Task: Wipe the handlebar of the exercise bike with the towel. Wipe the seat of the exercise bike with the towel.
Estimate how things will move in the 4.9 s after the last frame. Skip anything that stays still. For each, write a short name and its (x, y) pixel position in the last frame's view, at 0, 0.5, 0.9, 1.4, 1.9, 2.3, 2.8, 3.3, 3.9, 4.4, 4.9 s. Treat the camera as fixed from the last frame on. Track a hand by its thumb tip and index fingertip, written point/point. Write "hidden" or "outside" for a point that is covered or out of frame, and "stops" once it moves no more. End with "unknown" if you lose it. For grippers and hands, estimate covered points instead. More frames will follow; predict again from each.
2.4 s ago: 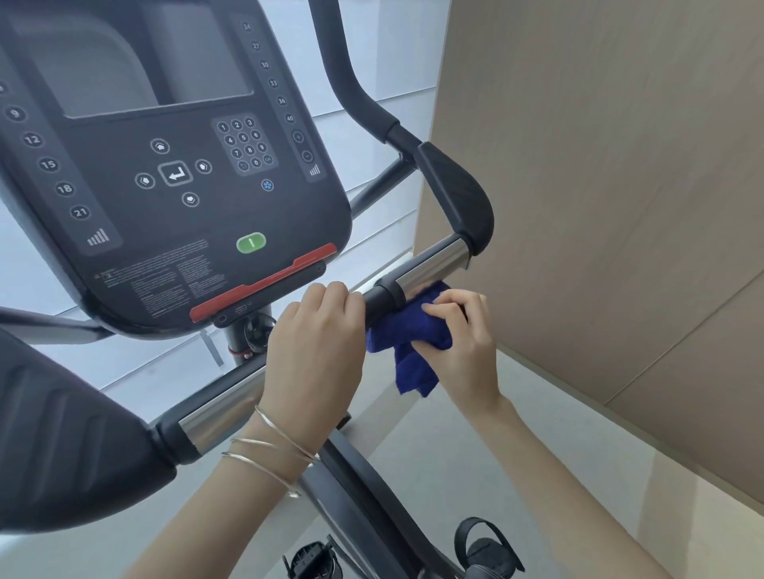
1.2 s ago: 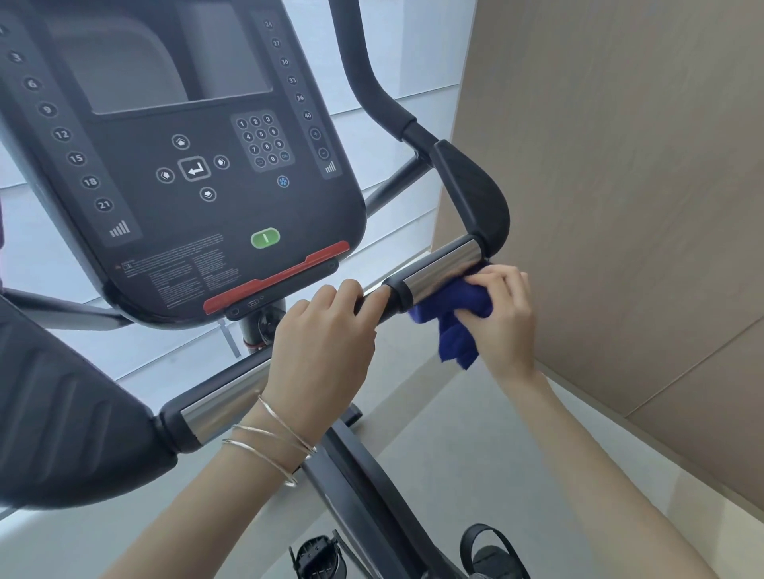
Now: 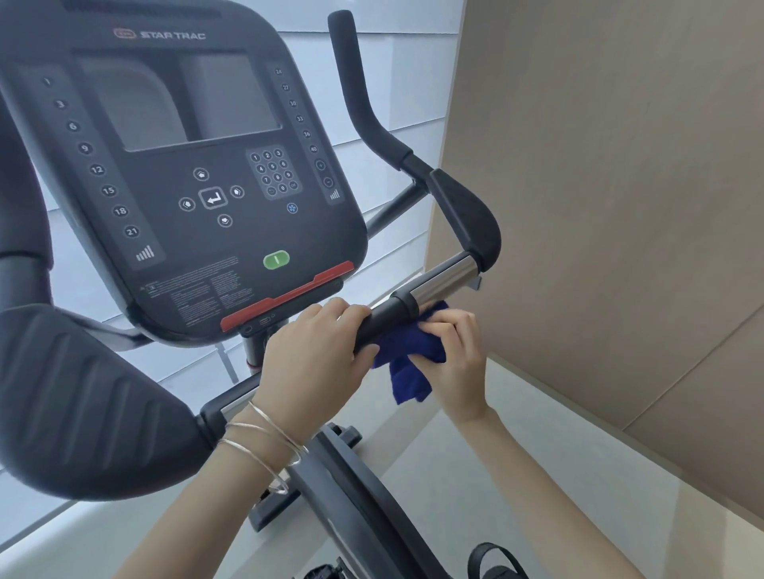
blue towel: (408, 351) (445, 338) (422, 285) (419, 289) (510, 427) outside outside outside outside outside outside
left hand: (375, 328)/(372, 300) (363, 335)/(365, 299) (367, 339)/(363, 305) (367, 340)/(365, 305) (430, 406)/(443, 369) (491, 541)/(514, 507) outside outside/(462, 564) outside/(460, 567) outside/(483, 572) outside
right hand: (408, 334)/(423, 320) (466, 326)/(464, 308) (428, 257)/(408, 234) (437, 268)/(417, 259) (535, 419)/(512, 393) outside outside outside outside outside outside

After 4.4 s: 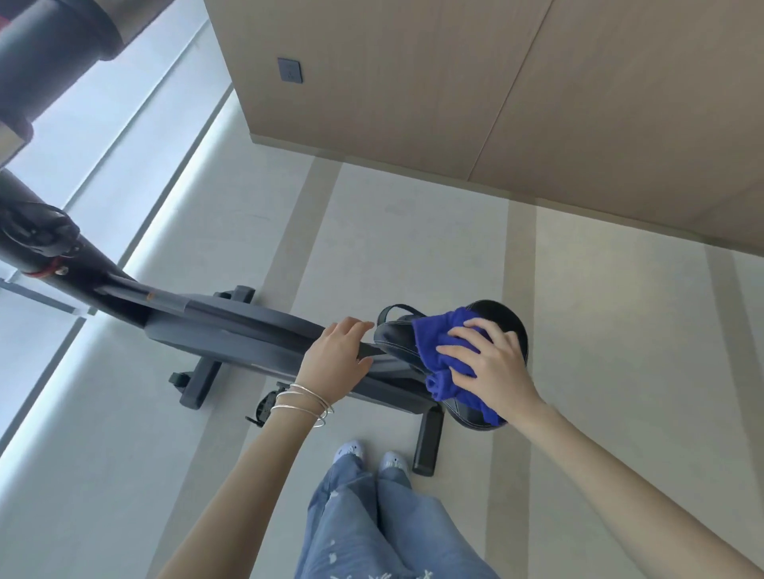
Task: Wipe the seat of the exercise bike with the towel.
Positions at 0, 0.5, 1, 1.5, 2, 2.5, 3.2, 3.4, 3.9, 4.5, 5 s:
blue towel: (446, 352) (453, 336) (496, 356) (493, 336) (517, 425) (405, 340) (388, 339) (388, 341) (503, 385) (474, 366) (442, 342)
left hand: (369, 353)/(371, 319) (397, 349)/(399, 315) (412, 351)/(421, 320) (411, 352)/(418, 323) (399, 355)/(411, 319) (360, 358)/(360, 321) (340, 362)/(335, 322) (346, 358)/(343, 319) (389, 355)/(395, 319) (404, 355)/(410, 320) (376, 353)/(376, 318)
right hand: (456, 370)/(445, 353) (454, 336)/(453, 322) (499, 359)/(504, 341) (500, 321)/(507, 305) (525, 432)/(523, 406) (402, 350)/(401, 331) (386, 336)/(386, 326) (388, 338)/(381, 327) (510, 383)/(505, 371) (486, 361)/(477, 355) (437, 318)/(423, 304)

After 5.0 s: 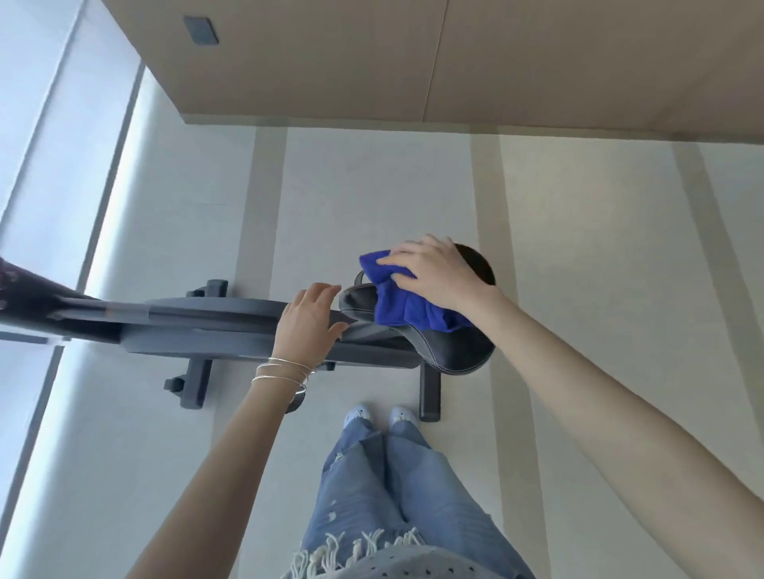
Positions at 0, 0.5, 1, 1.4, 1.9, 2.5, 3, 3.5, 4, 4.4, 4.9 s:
blue towel: (407, 297) (438, 283) (468, 287) (480, 327) (452, 423) (418, 333) (438, 323) (427, 321) (501, 344) (518, 373) (595, 463)
left hand: (343, 322)/(336, 286) (355, 313)/(348, 277) (379, 314)/(379, 280) (378, 315)/(379, 281) (355, 340)/(358, 305) (331, 355)/(342, 314) (354, 345)/(365, 305) (361, 331)/(368, 290) (360, 326)/(372, 289) (417, 335)/(433, 297) (522, 410)/(545, 372)
right hand: (396, 273)/(381, 262) (418, 258)/(408, 260) (471, 262)/(467, 243) (488, 307)/(503, 281) (449, 407)/(471, 376) (432, 359)/(432, 345) (445, 323)/(432, 300) (434, 318)/(422, 298) (511, 328)/(505, 310) (531, 364)/(536, 336) (607, 452)/(617, 430)

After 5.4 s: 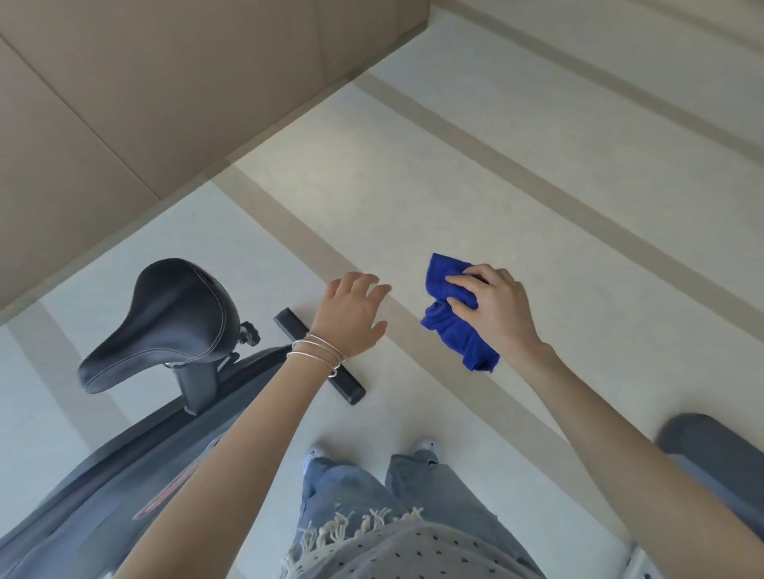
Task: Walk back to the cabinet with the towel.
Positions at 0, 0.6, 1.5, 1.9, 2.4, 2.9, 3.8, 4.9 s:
blue towel: (454, 312) (565, 310) (653, 238) (745, 222) outside outside outside outside
left hand: (384, 318)/(386, 280) (498, 290)/(506, 259) (595, 202)/(610, 183) (690, 184)/(704, 167) outside outside outside outside
right hand: (454, 298)/(453, 280) (570, 296)/(570, 282) (665, 225)/(668, 217) (757, 210)/(757, 203) outside outside outside outside

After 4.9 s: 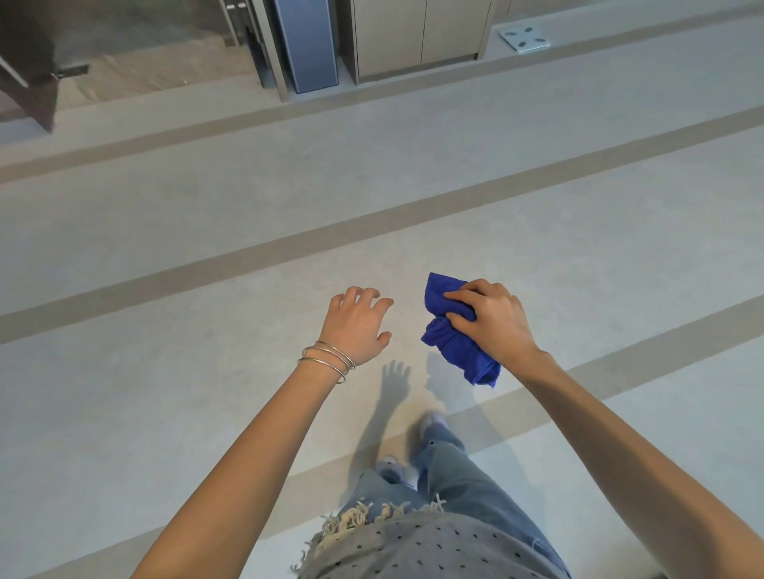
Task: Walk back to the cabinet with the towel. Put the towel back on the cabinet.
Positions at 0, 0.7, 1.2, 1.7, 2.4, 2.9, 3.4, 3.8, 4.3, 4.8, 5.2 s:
blue towel: (454, 328) (474, 175) (464, 114) (449, 58) outside outside outside outside outside outside outside
left hand: (388, 328)/(389, 294) (428, 175)/(424, 153) (421, 113)/(419, 97) (411, 56)/(413, 44) outside outside outside outside outside outside outside
right hand: (452, 313)/(448, 296) (472, 162)/(464, 154) (463, 101)/(458, 96) (449, 47)/(445, 43) outside outside outside outside outside outside outside

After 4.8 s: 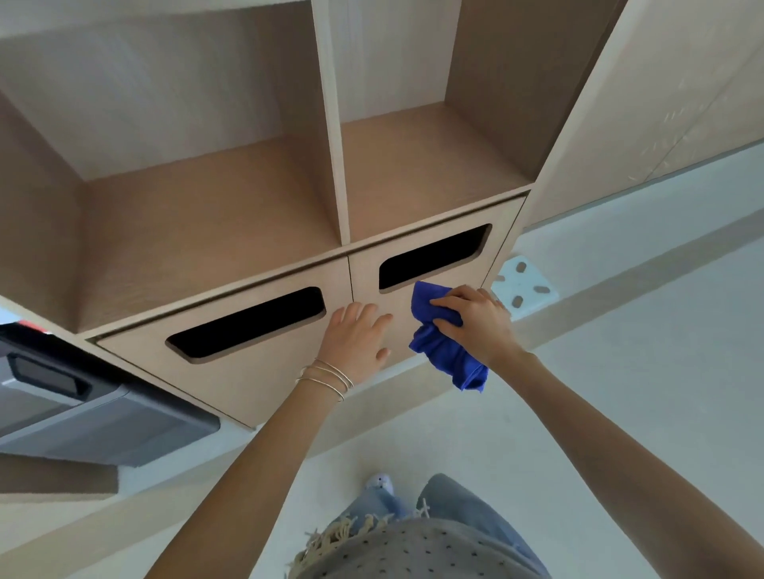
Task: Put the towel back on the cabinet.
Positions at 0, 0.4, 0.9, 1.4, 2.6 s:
blue towel: (442, 335) (426, 274) (395, 213) (405, 210) (430, 179)
left hand: (387, 345)/(388, 311) (387, 300)/(383, 270) (389, 253)/(378, 228) (396, 230)/(387, 206) (414, 214)/(409, 196)
right hand: (440, 315)/(433, 301) (420, 257)/(411, 245) (389, 202)/(378, 192) (406, 189)/(409, 181) (452, 156)/(440, 145)

